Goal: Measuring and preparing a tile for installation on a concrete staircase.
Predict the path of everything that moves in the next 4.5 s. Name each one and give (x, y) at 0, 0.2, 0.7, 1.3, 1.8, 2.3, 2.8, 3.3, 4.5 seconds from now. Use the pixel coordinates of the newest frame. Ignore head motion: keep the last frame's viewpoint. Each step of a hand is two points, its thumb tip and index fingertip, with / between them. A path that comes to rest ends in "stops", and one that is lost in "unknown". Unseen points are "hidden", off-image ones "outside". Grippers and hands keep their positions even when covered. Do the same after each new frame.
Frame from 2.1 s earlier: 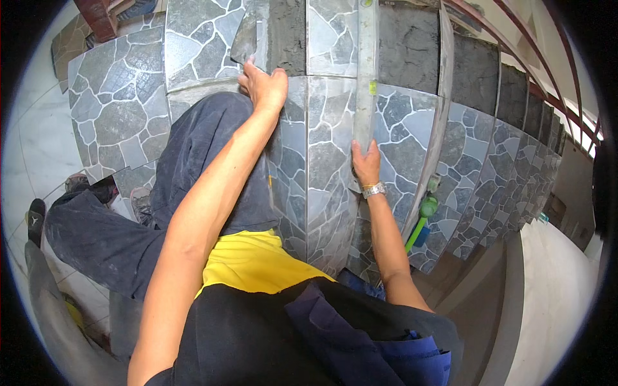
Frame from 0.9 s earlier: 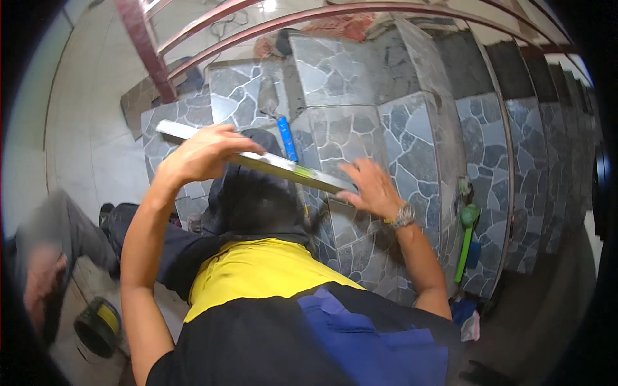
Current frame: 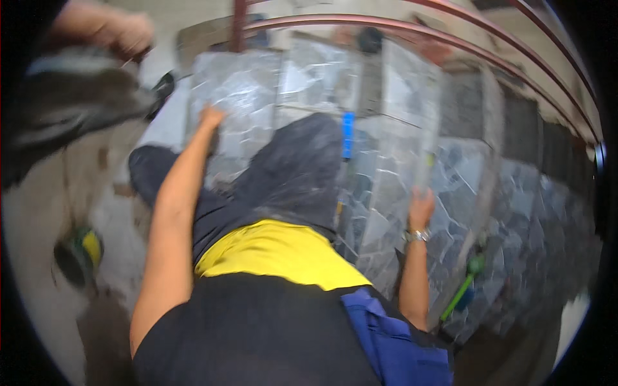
aluminium spirit level: (428, 147) (422, 153) (432, 159) (424, 143) (424, 146) (425, 143) (426, 146) (426, 143) (428, 158)
left hand: (224, 112)/(209, 99) (223, 122)/(212, 109) (233, 133)/(228, 117) (241, 133)/(241, 122) (251, 134)/(254, 130) (259, 125)/(262, 122) (260, 126)/(263, 124) (261, 123)/(265, 121) (242, 114)/(235, 124)
right hand: (415, 185)/(422, 183) (417, 193)/(428, 192) (415, 204)/(425, 203) (408, 190)/(414, 191) (408, 187)/(415, 185) (410, 184)/(418, 182) (410, 185)/(418, 182) (411, 183)/(421, 178) (423, 200)/(428, 198)

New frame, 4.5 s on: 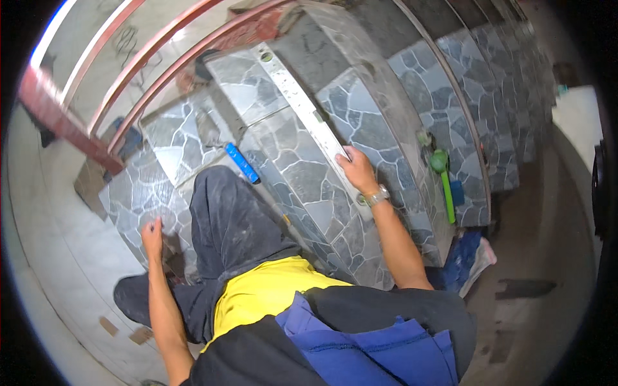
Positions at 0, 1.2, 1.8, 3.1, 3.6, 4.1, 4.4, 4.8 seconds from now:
aluminium spirit level: (312, 118) (386, 143) stops
tape measure with green blade: (425, 139) (427, 133) (456, 132) (357, 171) (439, 27) (416, 16) (417, 17) (409, 17)
left hand: (158, 215)/(160, 226) (389, 374)/outside (292, 242)/(296, 233) (195, 197)/(203, 186) (203, 196)/(200, 176) (219, 229)/(199, 177) stops
right hand: (337, 154)/(343, 146) (431, 131)/(434, 121) (438, 139)/(450, 120) (367, 178)/(345, 155) (437, 35)/(428, 19) (416, 22)/(407, 10) (417, 24)/(408, 11) (410, 22)/(403, 11)

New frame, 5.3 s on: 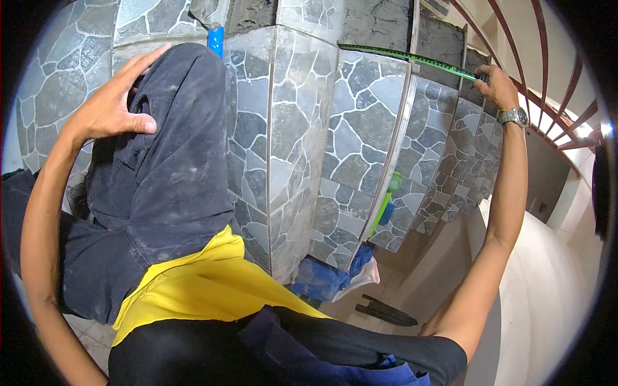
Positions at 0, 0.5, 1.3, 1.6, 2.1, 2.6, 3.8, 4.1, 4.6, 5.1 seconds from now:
tape measure with green blade: (483, 79) (482, 83) (477, 78) (481, 78) (479, 79) (483, 72) (483, 13) (481, 11) stops
right hand: (477, 81)/(479, 70) (476, 81)/(478, 71) (474, 81)/(476, 75) (475, 80)/(476, 72) (474, 79)/(475, 72) (479, 71)/(481, 63) (476, 14)/(476, 2) (475, 13)/(474, 3) (472, 8)/(473, 4) (471, 8)/(472, 3)

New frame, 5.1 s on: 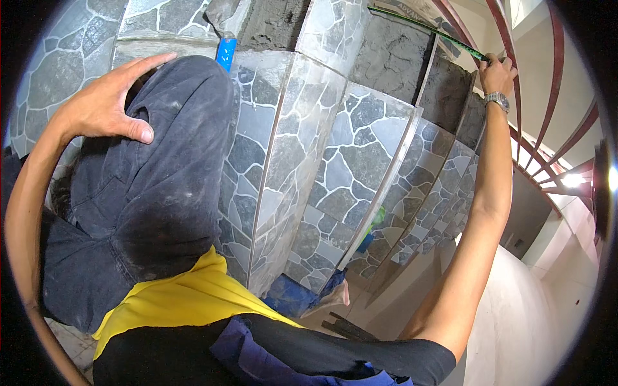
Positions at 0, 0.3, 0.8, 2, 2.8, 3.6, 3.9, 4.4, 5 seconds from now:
tape measure with green blade: (491, 62) (490, 64) (448, 152) (33, 174) hidden (27, 142) (36, 153) (37, 144) (30, 155)
square stone-pattern tile: (58, 75) (58, 75) (58, 75) (58, 75) (58, 75) (58, 75) (55, 64) (64, 56) (52, 67)
left hand: (149, 147)/(166, 53) (148, 145)/(165, 51) (174, 106)/(192, 66) (18, 149)/(27, 124) unknown
right hand: (485, 58)/(487, 53) (484, 62)/(487, 56) (441, 144)/(448, 130) (419, 283)/(429, 278) (210, 159)/(207, 154) (204, 163)/(204, 151) (205, 164)/(208, 148) (211, 168)/(214, 153) (210, 153)/(209, 160)

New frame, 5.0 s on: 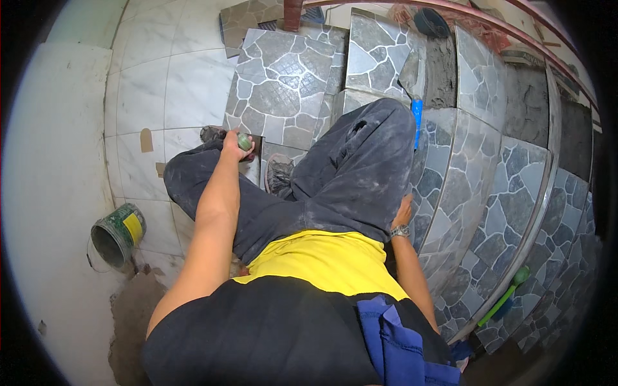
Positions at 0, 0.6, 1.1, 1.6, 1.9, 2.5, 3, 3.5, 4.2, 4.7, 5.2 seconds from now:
tape measure with green blade: (243, 142) (231, 140) (230, 141) (257, 143) (267, 145) (277, 147) (244, 161) (222, 152) (369, 85) (363, 87) (376, 89)
square stone-pattern tile: (281, 89) (271, 87) (269, 86) (279, 84) (283, 89) (282, 93) (256, 85) (356, 96) (430, 134) stops
yellow pencil: (401, 201) (401, 201) (393, 199) (442, 156) (317, 57) (315, 36) (247, 24) (469, 86) (479, 179) (479, 174) (485, 175)
left hand: (236, 125)/(242, 129) (233, 124)/(241, 128) (233, 126)/(242, 129) (250, 126)/(257, 130) (255, 128)/(258, 132) (262, 131)/(265, 133) (239, 141)/(247, 141) (233, 120)/(236, 129) (415, 83)/(399, 87) (402, 82)/(390, 85) (412, 83)/(398, 88)
right hand: (401, 187)/(399, 194) (390, 217)/(391, 215) (393, 199)/(393, 201) (433, 161)/(440, 151) (318, 59)/(318, 59) (314, 38)/(316, 34) (266, 27)/(267, 26) (472, 103)/(473, 90) (476, 175)/(477, 168) (478, 171)/(477, 165) (486, 171)/(486, 167)

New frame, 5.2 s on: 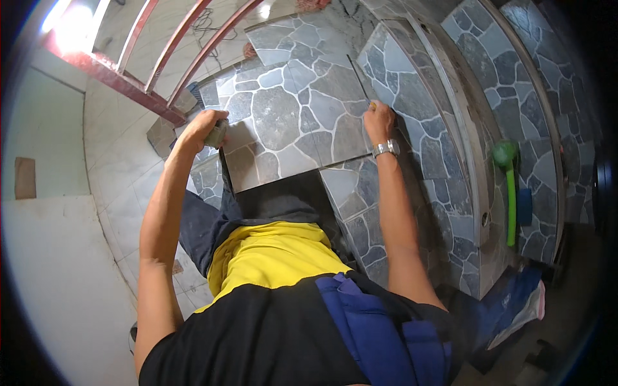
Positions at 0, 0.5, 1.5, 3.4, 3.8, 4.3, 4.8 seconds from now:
aluminium spirit level: (467, 125) (467, 125) (467, 120) (287, 136) (286, 134) (284, 131) (283, 129)
tape measure with green blade: (216, 133) (215, 137) (365, 204) stops
yellow pencil: (372, 107) (393, 145) (484, 216) hidden hidden hidden hidden
left hand: (227, 111)/(225, 121) (225, 114)/(225, 120) (370, 195)/(377, 175) (290, 129)/(277, 93) stops
right hand: (370, 103)/(371, 100) (389, 142)/(376, 147) (465, 198)/(487, 187) (308, 206)/(327, 181) stops

